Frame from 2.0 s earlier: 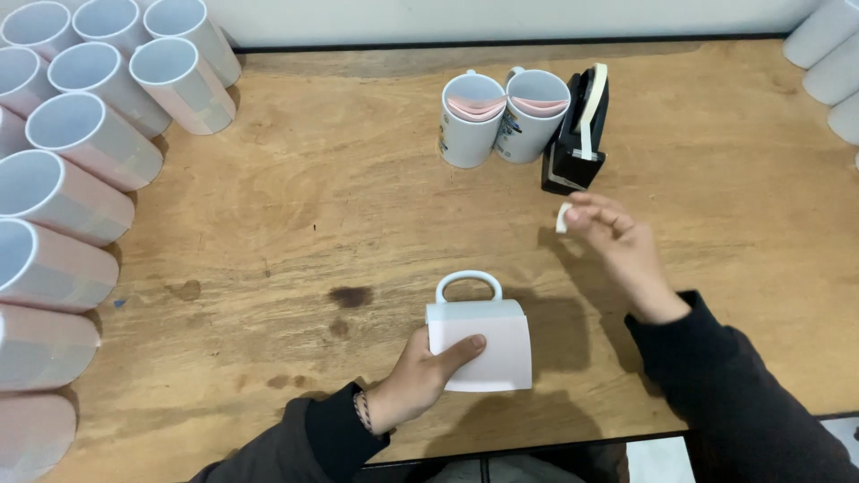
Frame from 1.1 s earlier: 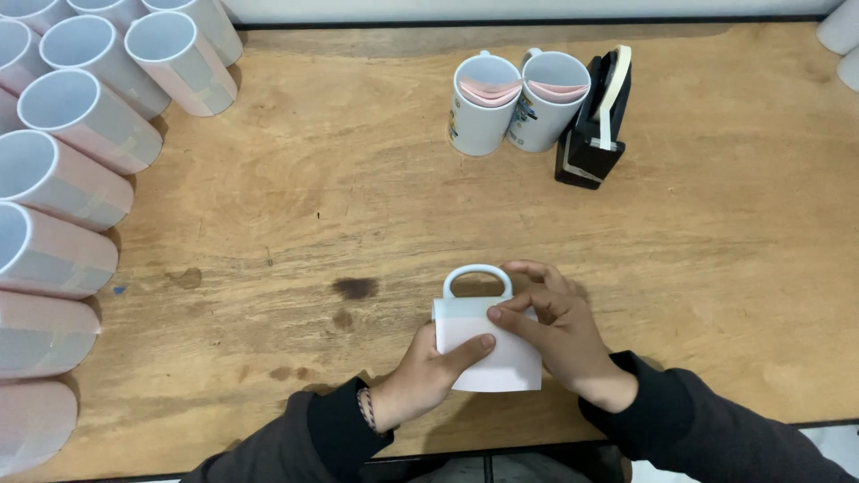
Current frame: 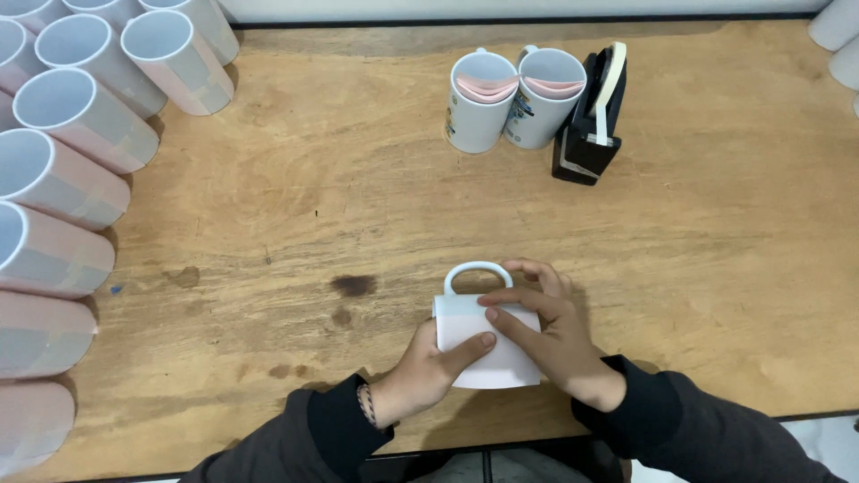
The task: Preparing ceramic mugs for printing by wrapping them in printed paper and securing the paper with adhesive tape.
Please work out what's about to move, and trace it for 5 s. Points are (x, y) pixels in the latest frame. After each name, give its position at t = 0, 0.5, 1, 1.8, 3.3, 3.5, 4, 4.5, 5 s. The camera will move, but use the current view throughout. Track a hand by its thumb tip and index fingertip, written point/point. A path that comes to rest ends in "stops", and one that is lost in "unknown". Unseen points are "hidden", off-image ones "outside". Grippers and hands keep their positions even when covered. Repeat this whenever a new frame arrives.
left hand: (491, 336)/(498, 319) (491, 338)/(496, 320) (498, 343)/(508, 323) (494, 329)/(502, 313) (496, 333)/(502, 319) (492, 333)/(502, 319) (498, 354)/(509, 320) stops
right hand: (491, 312)/(482, 306) (502, 307)/(493, 303) (505, 337)/(507, 301) (525, 373)/(540, 312) (508, 393)/(501, 312) (518, 364)/(506, 311) (507, 376)/(521, 295) (504, 375)/(517, 313) (504, 365)/(498, 317)

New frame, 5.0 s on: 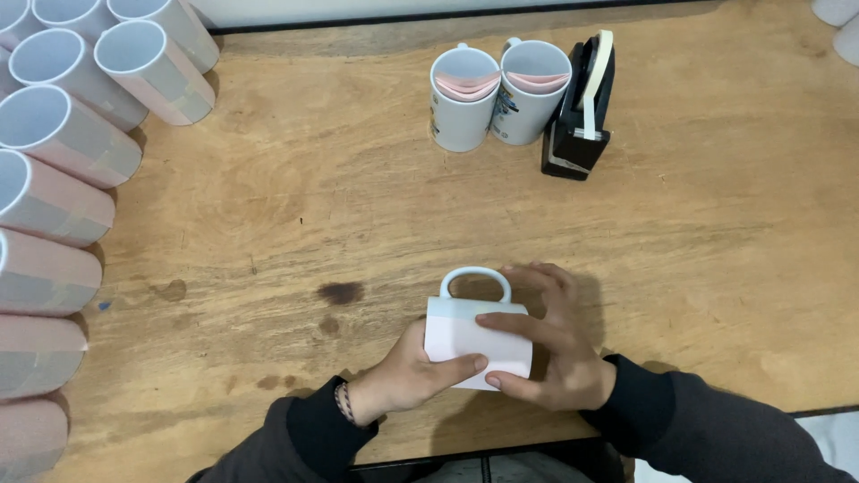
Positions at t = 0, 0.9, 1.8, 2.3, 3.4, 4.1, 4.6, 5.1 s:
small piece of tape: (483, 313) (481, 313) (483, 314) hidden (486, 321) (492, 321) stops
right hand: (488, 374)/(480, 325) (506, 373)/(519, 325) (503, 380)/(524, 330) (512, 346)/(468, 315) (502, 313)/(486, 328) (490, 309)/(478, 312) (497, 310)/(510, 317) (552, 285)/(550, 266)

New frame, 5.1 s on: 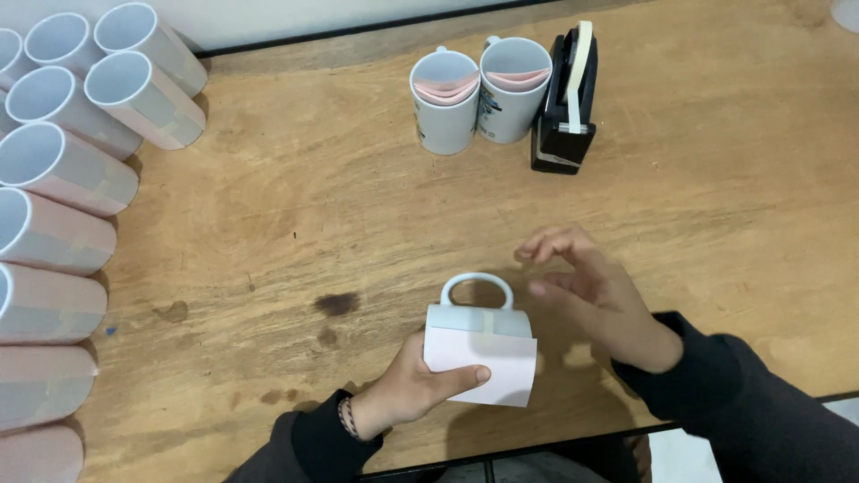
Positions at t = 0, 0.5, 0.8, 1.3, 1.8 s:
right hand: (538, 285)/(534, 267) (527, 384)/(532, 339) (524, 382)/(526, 333) stops

